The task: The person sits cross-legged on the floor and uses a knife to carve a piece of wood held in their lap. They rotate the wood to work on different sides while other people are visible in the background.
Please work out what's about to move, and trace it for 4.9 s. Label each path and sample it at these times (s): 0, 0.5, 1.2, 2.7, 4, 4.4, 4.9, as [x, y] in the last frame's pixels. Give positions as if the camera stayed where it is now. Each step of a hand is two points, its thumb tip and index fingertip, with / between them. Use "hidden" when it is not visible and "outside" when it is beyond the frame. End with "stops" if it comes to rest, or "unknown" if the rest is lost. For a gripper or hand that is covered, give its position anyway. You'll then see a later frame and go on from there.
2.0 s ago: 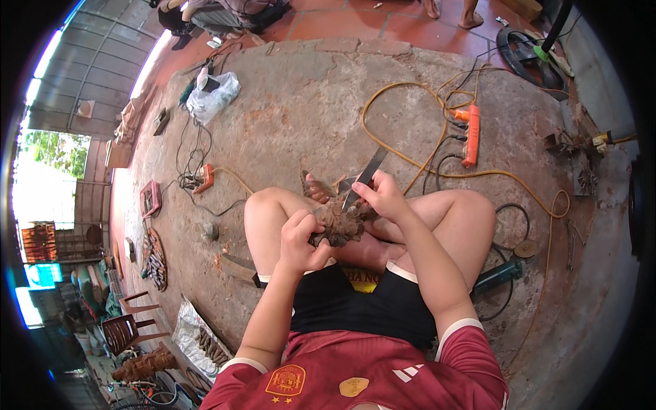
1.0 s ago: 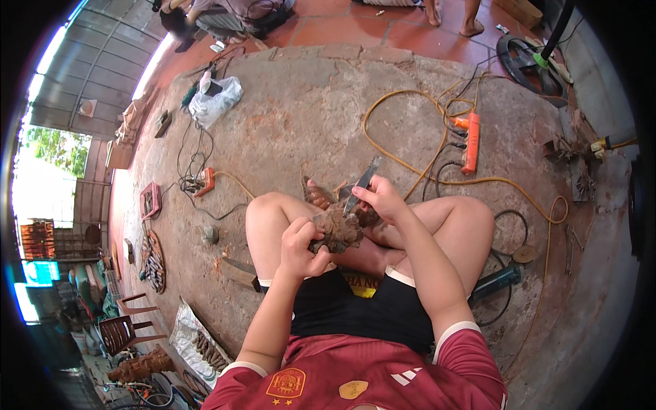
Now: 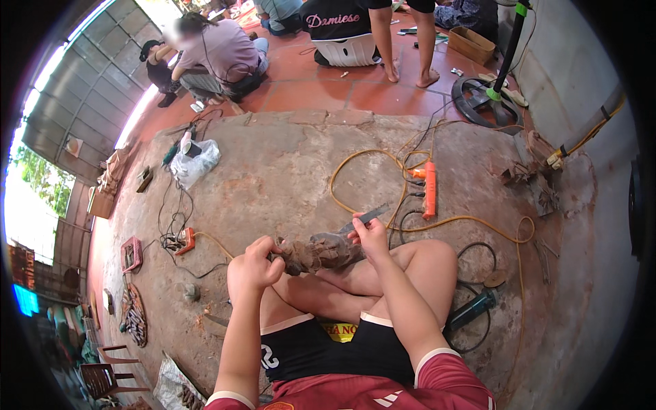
brown carved wood piece: [314, 254] [313, 256] [301, 265] stops
flat steel carving knife: [362, 219] [355, 225] [330, 238] [328, 238] [330, 235] stops
left hand: [279, 257]/[278, 253] [278, 262]/[272, 265] [258, 277]/[256, 281] stops
right hand: [355, 219]/[354, 216] [344, 229]/[345, 228] [317, 248]/[321, 249] [315, 249]/[316, 248] [317, 246]/[321, 243] stops

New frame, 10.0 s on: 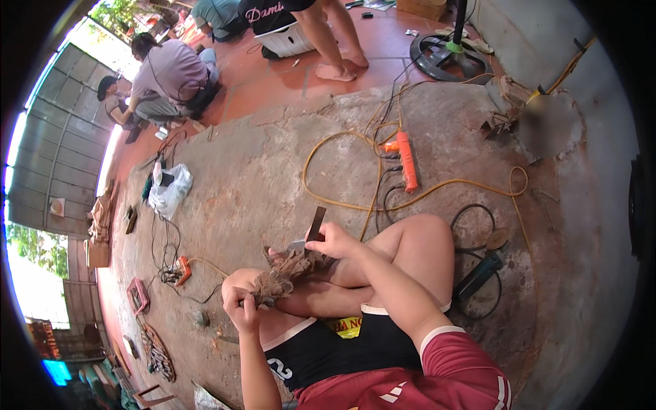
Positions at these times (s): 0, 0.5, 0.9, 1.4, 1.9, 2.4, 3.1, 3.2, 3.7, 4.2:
brown carved wood piece: [285, 275] [288, 273] [290, 266] [294, 267] [296, 264] [291, 270] [287, 273] stops
flat steel carving knife: [314, 230] [311, 229] [325, 220] [338, 215] [339, 211] [337, 215] [323, 227] [318, 233] [316, 234] [311, 236]
right hand: [306, 246]/[306, 241] [303, 244]/[305, 240] [315, 232]/[317, 230] [326, 225]/[327, 224] [325, 221]/[327, 220] [324, 224]/[326, 221] [311, 240]/[312, 238] [307, 247]/[308, 245] [305, 248]/[306, 244] [301, 251]/[301, 248]

